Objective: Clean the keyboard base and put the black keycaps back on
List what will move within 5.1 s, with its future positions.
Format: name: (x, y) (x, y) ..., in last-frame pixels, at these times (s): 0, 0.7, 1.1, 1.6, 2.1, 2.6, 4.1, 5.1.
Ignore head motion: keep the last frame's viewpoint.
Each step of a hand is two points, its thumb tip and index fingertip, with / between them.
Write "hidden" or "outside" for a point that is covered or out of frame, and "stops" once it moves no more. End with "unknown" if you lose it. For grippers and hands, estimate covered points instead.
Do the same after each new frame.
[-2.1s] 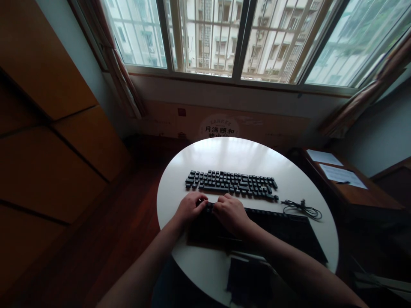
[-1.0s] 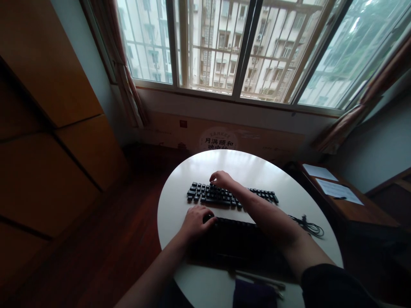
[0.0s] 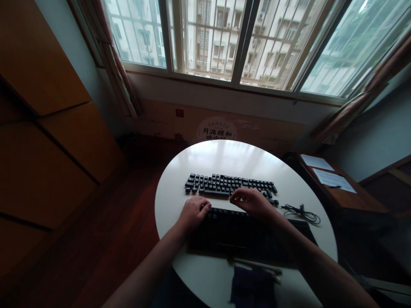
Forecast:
black keycap: (231, 198) (220, 214) (220, 217) hidden hidden hidden hidden hidden
black keycap: hidden hidden hidden hidden hidden (214, 175) (228, 214) (223, 217)
left hand: (209, 205)/(210, 208) (210, 205)/(210, 207) (210, 205)/(211, 207) (221, 226)/(223, 219) stops
right hand: (235, 202)/(231, 202) (224, 219)/(223, 219) (222, 217)/(225, 223) (234, 197)/(233, 198) (221, 172)/(219, 172) (215, 174)/(215, 172) (231, 217)/(227, 215) (228, 219)/(224, 218)

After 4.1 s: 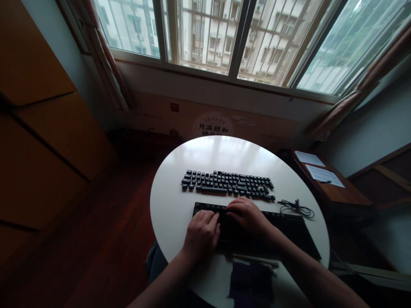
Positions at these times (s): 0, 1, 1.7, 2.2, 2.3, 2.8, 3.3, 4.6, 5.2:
black keycap: (215, 173) (215, 173) (215, 173) (215, 173) (215, 173) (215, 173) (214, 170) (215, 167) (227, 209)
left hand: (217, 223)/(220, 215) (217, 225)/(220, 215) (219, 220)/(219, 219) (220, 212)/(217, 218) (220, 212)/(216, 217) (221, 212)/(217, 214) (216, 214)/(216, 220) (208, 211)/(208, 219) (202, 207)/(204, 214)
right hand: (229, 214)/(225, 211) (225, 216)/(222, 214) (225, 215)/(223, 214) (227, 218)/(225, 217) (228, 219)/(225, 217) (225, 171)/(221, 170) (212, 170)/(214, 169) (216, 169)/(215, 167) (232, 215)/(230, 214)

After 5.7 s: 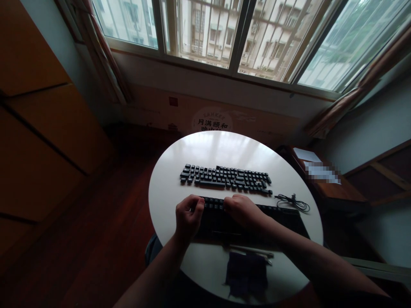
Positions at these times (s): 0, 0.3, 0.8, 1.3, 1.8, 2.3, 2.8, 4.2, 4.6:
black keycap: (218, 168) (218, 168) (218, 168) (218, 168) (218, 168) (215, 167) (220, 199) (236, 201) (233, 202)
left hand: (202, 200)/(203, 207) (203, 200)/(203, 209) (203, 200)/(204, 208) (206, 203)/(205, 212) (211, 207)/(209, 215) (211, 208)/(209, 216) (218, 215)/(217, 207) (225, 216)/(219, 223) (224, 217)/(217, 224)
right hand: (228, 207)/(229, 210) (232, 204)/(225, 200) (237, 212)/(226, 208) (237, 197)/(227, 196) (219, 163)/(216, 163) (215, 167)/(216, 168) (225, 200)/(222, 201) (237, 208)/(233, 202) (235, 211)/(229, 207)

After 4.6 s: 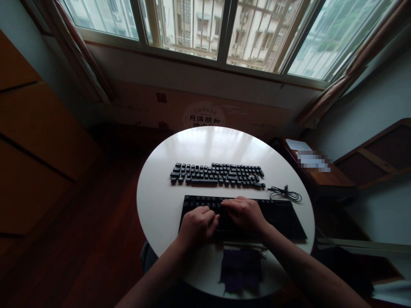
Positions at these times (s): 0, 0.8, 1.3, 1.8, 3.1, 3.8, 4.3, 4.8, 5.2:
black keycap: (213, 164) (213, 164) (213, 164) (213, 164) (213, 164) (212, 164) (216, 166) (232, 203) (229, 203)
left hand: (216, 216)/(210, 224) (216, 215)/(210, 224) (216, 215)/(210, 224) (215, 215)/(210, 224) (222, 220)/(224, 207) (220, 218)/(220, 209) (216, 218)/(219, 209) (223, 220)/(223, 206) (223, 220)/(223, 207)
right hand: (228, 209)/(221, 205) (228, 209)/(222, 206) (229, 208)/(224, 204) (227, 208)/(222, 205) (229, 174)/(225, 174) (214, 165)/(213, 163) (219, 167)/(216, 166) (234, 208)/(230, 205) (232, 208)/(228, 205)

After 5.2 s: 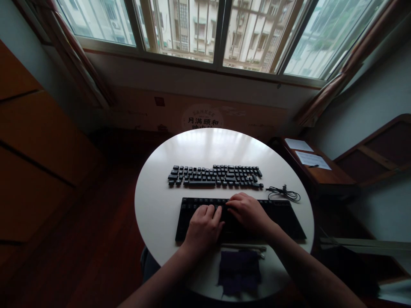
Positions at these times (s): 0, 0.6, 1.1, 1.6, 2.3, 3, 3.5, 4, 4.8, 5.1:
black keycap: hidden hidden hidden hidden (214, 166) (214, 164) (233, 201) (231, 201) hidden hidden
left hand: (221, 222)/(221, 208) (220, 221)/(220, 209) (220, 224)/(221, 209) (218, 222)/(220, 209) (213, 223)/(218, 214) (215, 227)/(219, 220) (220, 234)/(213, 239) stops
right hand: (230, 209)/(226, 207) (228, 207)/(227, 212) (231, 213)/(226, 209) (228, 204)/(225, 202) (215, 165)/(214, 163) (215, 163)/(213, 163) (237, 209)/(232, 206) (235, 207)/(229, 206) (230, 213)/(228, 206) (230, 224)/(228, 205)

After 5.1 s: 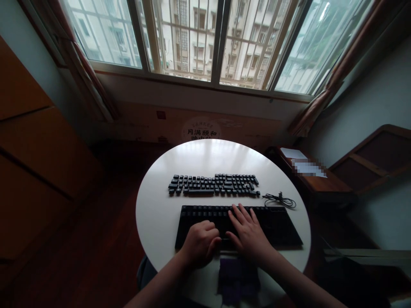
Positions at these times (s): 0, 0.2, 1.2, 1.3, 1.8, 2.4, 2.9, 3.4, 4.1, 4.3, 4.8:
black keycap: hidden hidden hidden hidden hidden (217, 176) (219, 174) (238, 209) stops
left hand: (221, 240)/(213, 247) (222, 237)/(214, 246) (220, 236)/(213, 246) (220, 235)/(212, 246) (216, 233)/(209, 245) stops
right hand: (229, 232)/(227, 213) (230, 231)/(228, 210) (228, 226)/(224, 211) (229, 224)/(224, 209) (224, 175)/(221, 172) (217, 176)/(215, 174) (221, 174)/(219, 174) (241, 213)/(236, 211) (237, 215)/(234, 216) (236, 215)/(235, 219) (245, 216)/(237, 212)

